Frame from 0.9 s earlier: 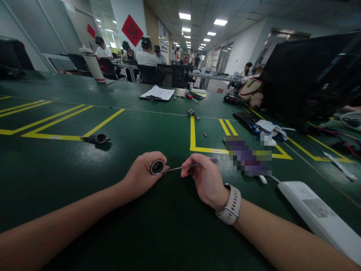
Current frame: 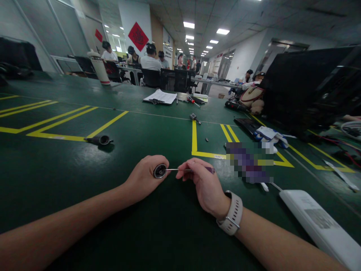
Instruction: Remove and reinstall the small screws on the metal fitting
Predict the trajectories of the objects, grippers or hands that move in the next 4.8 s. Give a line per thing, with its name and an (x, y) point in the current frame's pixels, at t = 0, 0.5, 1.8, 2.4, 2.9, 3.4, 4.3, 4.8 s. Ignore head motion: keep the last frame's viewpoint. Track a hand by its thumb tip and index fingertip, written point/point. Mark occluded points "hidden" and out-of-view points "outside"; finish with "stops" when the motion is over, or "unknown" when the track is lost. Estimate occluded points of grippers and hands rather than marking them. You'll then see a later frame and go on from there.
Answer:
purple-handled screwdriver: (193, 170) (191, 189) (192, 168) (188, 163) (191, 162) (193, 163) (187, 174) (189, 162)
cylindrical metal fitting: (160, 172) (159, 169) (160, 167) (160, 170) (160, 168) (160, 166) stops
left hand: (169, 170)/(165, 174) (168, 169)/(163, 173) (163, 168)/(163, 171) (163, 168)/(164, 172) (164, 168)/(164, 171) (164, 166)/(163, 169) stops
right hand: (188, 161)/(179, 169) (178, 183)/(172, 192) (179, 160)/(176, 174) (180, 155)/(176, 166) (186, 153)/(185, 165) (185, 151)/(185, 166) (171, 168)/(170, 174) (175, 156)/(172, 164)

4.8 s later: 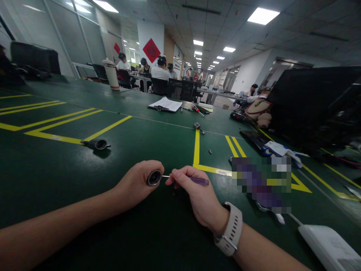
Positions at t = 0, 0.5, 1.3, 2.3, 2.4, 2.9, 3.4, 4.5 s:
purple-handled screwdriver: (190, 179) (190, 181) (192, 181) (194, 181) (193, 181) (194, 181) (202, 181) (194, 197)
right hand: (174, 171)/(170, 181) (172, 173)/(169, 185) (178, 171)/(173, 183) (178, 173)/(175, 185) (177, 173)/(173, 185) (184, 169)/(182, 181) (192, 169)/(194, 183) (176, 183)/(176, 199)

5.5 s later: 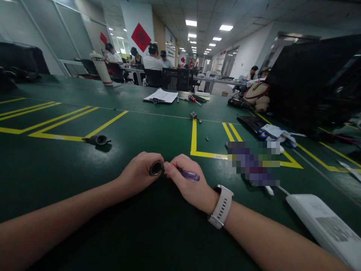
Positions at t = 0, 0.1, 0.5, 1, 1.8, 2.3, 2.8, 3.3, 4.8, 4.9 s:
purple-handled screwdriver: (183, 173) (184, 171) (185, 166) (186, 167) (185, 165) (185, 164) (186, 163) (185, 164) (192, 157) (193, 157)
cylindrical metal fitting: (156, 169) (156, 168) (152, 165) (154, 166) (154, 168) (154, 168) (154, 168) (155, 169) (156, 172) (159, 175)
left hand: (161, 169)/(161, 172) (160, 169)/(160, 172) (157, 165)/(158, 167) (158, 166)/(158, 168) (157, 168)/(158, 171) (157, 167)/(158, 169) (157, 167)/(158, 169) (158, 169)/(159, 172) (164, 175)/(164, 175) (164, 177)/(166, 178)
right hand: (165, 166)/(169, 180) (166, 163)/(169, 178) (169, 157)/(168, 170) (170, 158)/(168, 171) (171, 156)/(169, 170) (174, 154)/(172, 167) (177, 153)/(175, 165) (174, 154)/(173, 167) (181, 152)/(180, 154) (181, 150)/(177, 153)

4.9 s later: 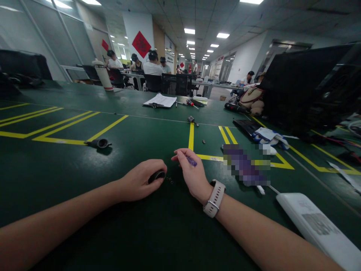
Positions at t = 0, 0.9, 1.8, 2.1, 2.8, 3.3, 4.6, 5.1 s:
purple-handled screwdriver: (188, 159) (162, 184) (161, 171) (181, 151) (193, 143) (184, 165) hidden hidden
cylindrical metal fitting: (157, 176) (151, 183) (156, 163) (178, 146) (189, 144) (198, 143) stops
cylindrical metal fitting: (100, 144) (100, 144) (104, 141) (104, 141) (112, 153) hidden (143, 178) (142, 172)
left hand: (161, 178)/(164, 179) (128, 147)/(135, 146) (116, 144)/(114, 142) (112, 144)/(111, 144) (119, 155)/(113, 160) (168, 196)/(166, 200) (150, 193)/(156, 174) (150, 185)/(154, 167)
right hand: (178, 153)/(174, 155) (143, 197)/(150, 179) (157, 171)/(154, 168) (178, 150)/(176, 149) (189, 143)/(187, 140) (172, 162)/(167, 158) unknown

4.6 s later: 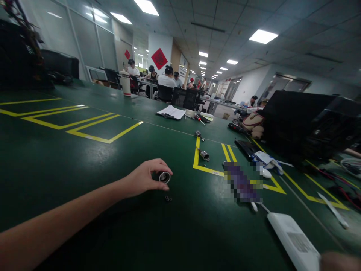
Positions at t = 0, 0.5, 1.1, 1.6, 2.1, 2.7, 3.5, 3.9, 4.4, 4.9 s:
purple-handled screwdriver: hidden hidden (234, 222) (196, 187) (195, 192) (193, 198) (187, 207) (186, 207) (184, 208) (191, 203)
cylindrical metal fitting: (164, 178) (164, 174) (168, 175) (169, 174) (170, 174) (171, 175) (171, 180) stops
left hand: (168, 191)/(173, 177) (170, 184)/(172, 171) (170, 179)/(173, 167) (169, 178)/(173, 166) (170, 178)/(174, 167) (173, 180)/(176, 169) (174, 182)/(176, 173) stops

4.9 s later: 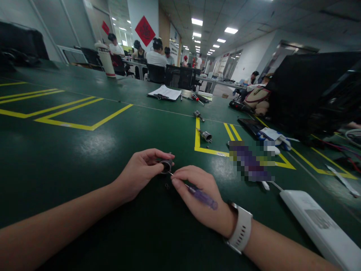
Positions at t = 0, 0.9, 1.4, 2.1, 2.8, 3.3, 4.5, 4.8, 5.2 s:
purple-handled screwdriver: (195, 193) (198, 185) (197, 189) (191, 195) (199, 181) (194, 189) (199, 181) (198, 186) (196, 196)
left hand: (169, 166)/(172, 160) (169, 165)/(172, 154) (171, 166)/(174, 153) (171, 167)/(174, 157) (169, 166)/(168, 154) stops
right hand: (176, 183)/(169, 184) (179, 175)/(179, 193) (179, 179)/(173, 180) (175, 184)/(167, 182) (178, 174)/(175, 189) (176, 178)/(175, 193) (180, 172)/(178, 188) (178, 176)/(178, 192) (176, 184)/(172, 192)

